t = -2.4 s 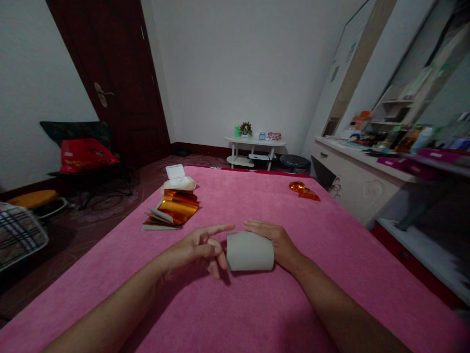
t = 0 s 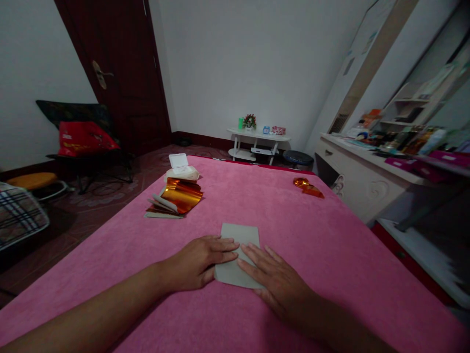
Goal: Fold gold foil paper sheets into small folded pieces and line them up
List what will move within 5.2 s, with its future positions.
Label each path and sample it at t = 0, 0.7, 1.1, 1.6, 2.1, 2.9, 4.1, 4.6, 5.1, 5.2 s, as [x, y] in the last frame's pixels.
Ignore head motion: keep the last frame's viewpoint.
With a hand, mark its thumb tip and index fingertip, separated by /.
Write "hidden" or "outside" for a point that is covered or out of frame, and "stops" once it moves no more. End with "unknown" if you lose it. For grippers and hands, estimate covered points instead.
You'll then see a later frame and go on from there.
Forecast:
gold foil paper sheet with grey back: [239, 255] [240, 237] [239, 237] [240, 237] [238, 227] [240, 228] [245, 228] stops
left hand: [223, 271]/[244, 256] [231, 232]/[222, 240] [229, 238]/[227, 222] [230, 235]/[227, 228] [232, 223]/[232, 208] [229, 218]/[231, 220] [231, 217]/[228, 219] stops
right hand: [254, 291]/[239, 264] [250, 233]/[249, 240] [248, 239]/[250, 223] [250, 237]/[253, 232] [252, 222]/[259, 214] [253, 220]/[254, 224] [261, 215]/[262, 217] [261, 215]/[269, 211] stops

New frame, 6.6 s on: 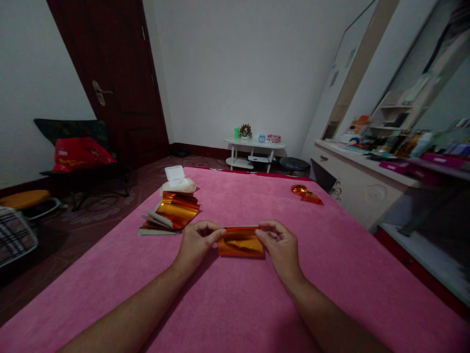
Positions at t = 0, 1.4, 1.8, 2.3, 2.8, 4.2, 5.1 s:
right hand: [258, 230]/[260, 227] [260, 228]/[264, 230] [260, 229]/[264, 230] [259, 230]/[265, 229] [259, 229]/[266, 229] [259, 230]/[255, 240] [256, 233]/[254, 240]

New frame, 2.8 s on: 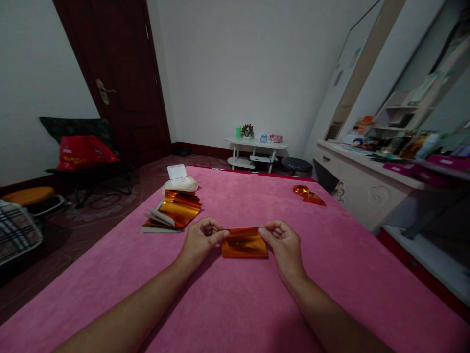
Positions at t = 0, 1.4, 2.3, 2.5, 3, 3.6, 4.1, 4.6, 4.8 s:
left hand: [230, 233]/[221, 233] [229, 231]/[220, 228] [228, 234]/[221, 229] [226, 238]/[225, 234] [224, 240]/[230, 238] [235, 253]/[234, 249] [232, 262]/[234, 247] [231, 255]/[240, 250] [231, 262]/[241, 247]
right hand: [261, 229]/[267, 228] [261, 230]/[257, 239] [258, 233]/[256, 240] [258, 239]/[258, 247] [258, 242]/[255, 238] [250, 247]/[249, 247] [249, 255]/[249, 248] [196, 319]/[213, 256] [208, 332]/[227, 266]

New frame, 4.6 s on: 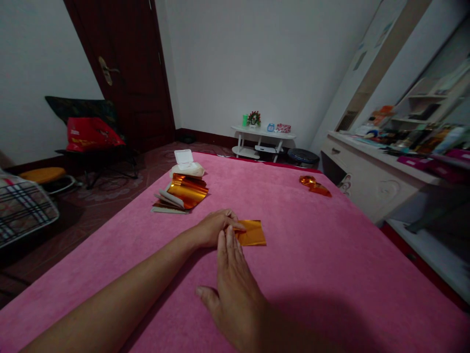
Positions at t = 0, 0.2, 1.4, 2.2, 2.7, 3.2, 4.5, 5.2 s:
gold foil paper sheet with grey back: [247, 232] [248, 233] [243, 232] [250, 223] [250, 228] [251, 227] [254, 229] [257, 221]
left hand: [237, 237]/[246, 232] [237, 242]/[247, 229] [220, 265]/[225, 239] [246, 211]/[236, 213] [247, 213]/[246, 220] [249, 214]/[247, 219] [249, 216]/[249, 221] [247, 212]/[246, 216]
right hand: [206, 288]/[222, 235] [216, 299]/[234, 246] [244, 279]/[253, 240] [263, 208]/[259, 215] [261, 211]/[257, 217] [264, 210]/[255, 214] [266, 211]/[267, 214] [275, 208]/[280, 210]

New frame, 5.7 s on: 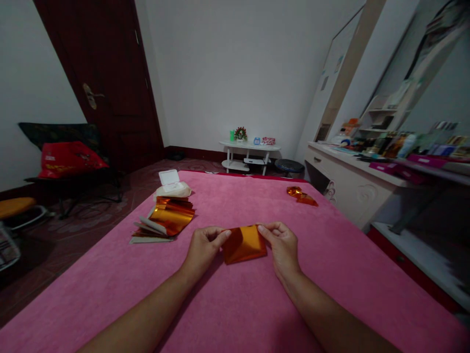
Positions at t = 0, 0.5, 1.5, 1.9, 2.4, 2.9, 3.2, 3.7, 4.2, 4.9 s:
left hand: [231, 232]/[232, 240] [228, 236]/[224, 247] [238, 261]/[243, 248] [235, 261]/[238, 255] [232, 259]/[239, 252] [226, 265]/[239, 251] [244, 254]/[235, 250] [213, 258]/[236, 249] [212, 257]/[234, 250] [233, 243]/[237, 240]
right hand: [261, 226]/[265, 228] [255, 231]/[259, 232] [256, 238]/[247, 241] [229, 258]/[230, 236] [233, 254]/[245, 234] [263, 257]/[249, 235] [247, 253]/[248, 235] [269, 268]/[247, 236] [259, 265]/[242, 244] [256, 235]/[253, 236]

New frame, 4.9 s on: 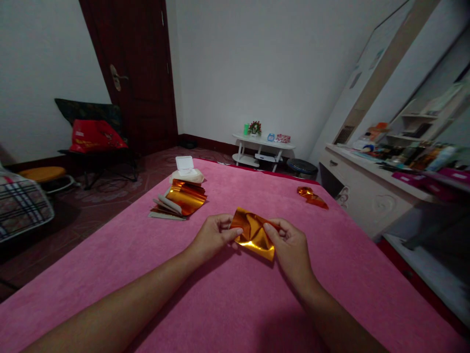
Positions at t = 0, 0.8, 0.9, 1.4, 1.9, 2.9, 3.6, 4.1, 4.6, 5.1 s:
gold foil paper sheet with grey back: [253, 234] [253, 243] [254, 243] [259, 245] [259, 243] [259, 245] [257, 239] [252, 234] [249, 226] [244, 236]
left hand: [243, 230]/[246, 228] [251, 261]/[256, 257] [251, 262]/[255, 259] [246, 260]/[255, 253] [312, 280]/[295, 241] [256, 280]/[253, 240] [251, 261]/[259, 232] [248, 226]/[249, 227] [244, 219]/[242, 215] [229, 225]/[241, 218]
right hand: [266, 225]/[262, 226] [255, 238]/[259, 217] [247, 245]/[254, 219] [253, 275]/[267, 239] [268, 265]/[268, 242] [251, 270]/[266, 239] [275, 232]/[272, 237] [271, 219]/[268, 226] [270, 225]/[269, 213] [261, 239]/[251, 240]

